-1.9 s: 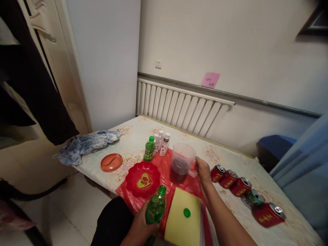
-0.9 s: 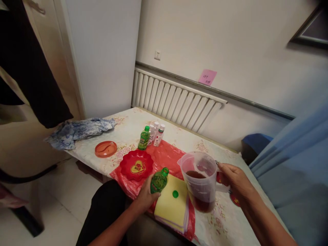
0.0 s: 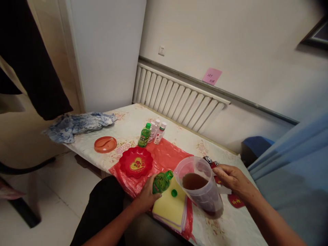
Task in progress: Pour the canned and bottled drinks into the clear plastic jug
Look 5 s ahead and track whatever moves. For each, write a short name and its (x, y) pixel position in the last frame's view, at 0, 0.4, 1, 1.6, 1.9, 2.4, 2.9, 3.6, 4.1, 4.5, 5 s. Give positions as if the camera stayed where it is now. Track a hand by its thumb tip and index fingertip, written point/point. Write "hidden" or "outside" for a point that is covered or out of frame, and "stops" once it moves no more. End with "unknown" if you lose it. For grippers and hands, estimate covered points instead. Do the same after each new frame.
right hand: (211, 169)/(218, 180) (209, 167)/(215, 178) (208, 167)/(213, 177) (207, 166)/(218, 176) stops

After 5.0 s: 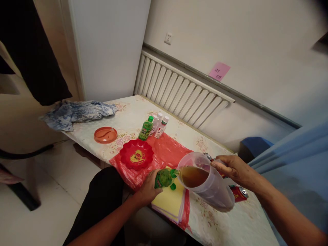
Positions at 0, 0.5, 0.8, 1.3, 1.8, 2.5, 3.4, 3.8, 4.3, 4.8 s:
clear plastic jug: (206, 182) (205, 182) (201, 181) (190, 160) (184, 147) (186, 149) stops
green plastic bottle: (164, 178) (164, 179) (163, 178) (161, 176) (158, 177) (158, 175) (163, 176) stops
green bottle cap: (173, 187) (173, 187) (173, 187) (173, 187) (173, 187) (173, 187) (183, 171) (183, 170) (178, 170) (177, 171)

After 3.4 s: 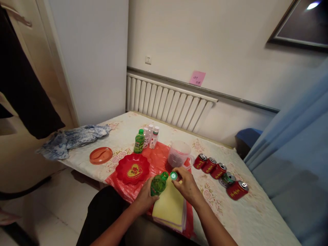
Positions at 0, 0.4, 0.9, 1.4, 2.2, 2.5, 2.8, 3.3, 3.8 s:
green plastic bottle: (158, 184) (160, 184) (161, 185) (161, 185) (160, 185) (160, 185) (160, 184) (161, 180) (182, 189)
green bottle cap: (174, 176) (174, 174) (169, 175) (168, 176) (167, 175) (167, 175) (167, 174) (168, 169) (189, 177)
left hand: (158, 197)/(159, 177) (157, 198)/(159, 178) (156, 197)/(160, 178) (157, 198)/(159, 177) (157, 197)/(159, 179) (156, 197)/(159, 178) (157, 197)/(158, 178) (161, 191)/(160, 174) (183, 201)/(184, 183)
right hand: (175, 180)/(172, 176) (175, 179)/(171, 173) (171, 180)/(167, 173) (171, 180)/(167, 178) (169, 179)/(163, 172) (165, 177)/(167, 175) (167, 179)/(168, 169) (165, 193)/(165, 177) (178, 201)/(181, 184)

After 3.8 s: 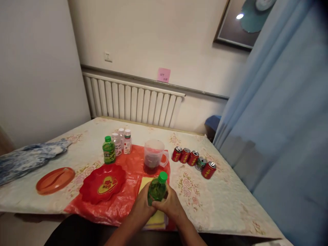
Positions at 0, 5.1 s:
green plastic bottle: (157, 191) (201, 167)
green bottle cap: (163, 176) (208, 156)
right hand: (154, 204)/(155, 186) (197, 172)/(195, 174)

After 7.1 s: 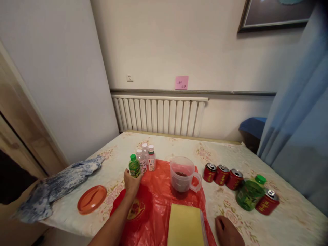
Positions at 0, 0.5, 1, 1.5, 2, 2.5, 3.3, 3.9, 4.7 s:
green plastic bottle: (135, 168) (135, 167) (132, 167) (151, 193) (160, 213) (160, 214) stops
green bottle cap: (133, 156) (134, 155) (128, 155) (147, 176) (161, 198) stops
left hand: (141, 172)/(128, 167) (140, 168)/(134, 167) (137, 168)/(130, 167) (155, 198)/(148, 188) (164, 225)/(157, 207) (164, 229)/(157, 209) (165, 232)/(160, 211) stops

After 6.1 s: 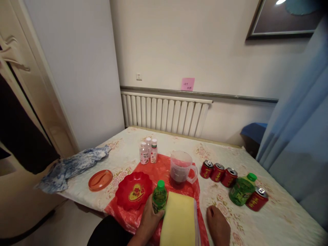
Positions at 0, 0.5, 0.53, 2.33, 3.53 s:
green plastic bottle: (159, 199) (160, 199) (160, 199) (158, 166) (161, 170)
green bottle cap: (161, 184) (161, 185) (161, 185) (162, 155) (170, 191)
left hand: (162, 211)/(160, 195) (161, 211)/(159, 194) (161, 211)/(159, 194) (158, 174)/(158, 166) (159, 179)/(161, 168)

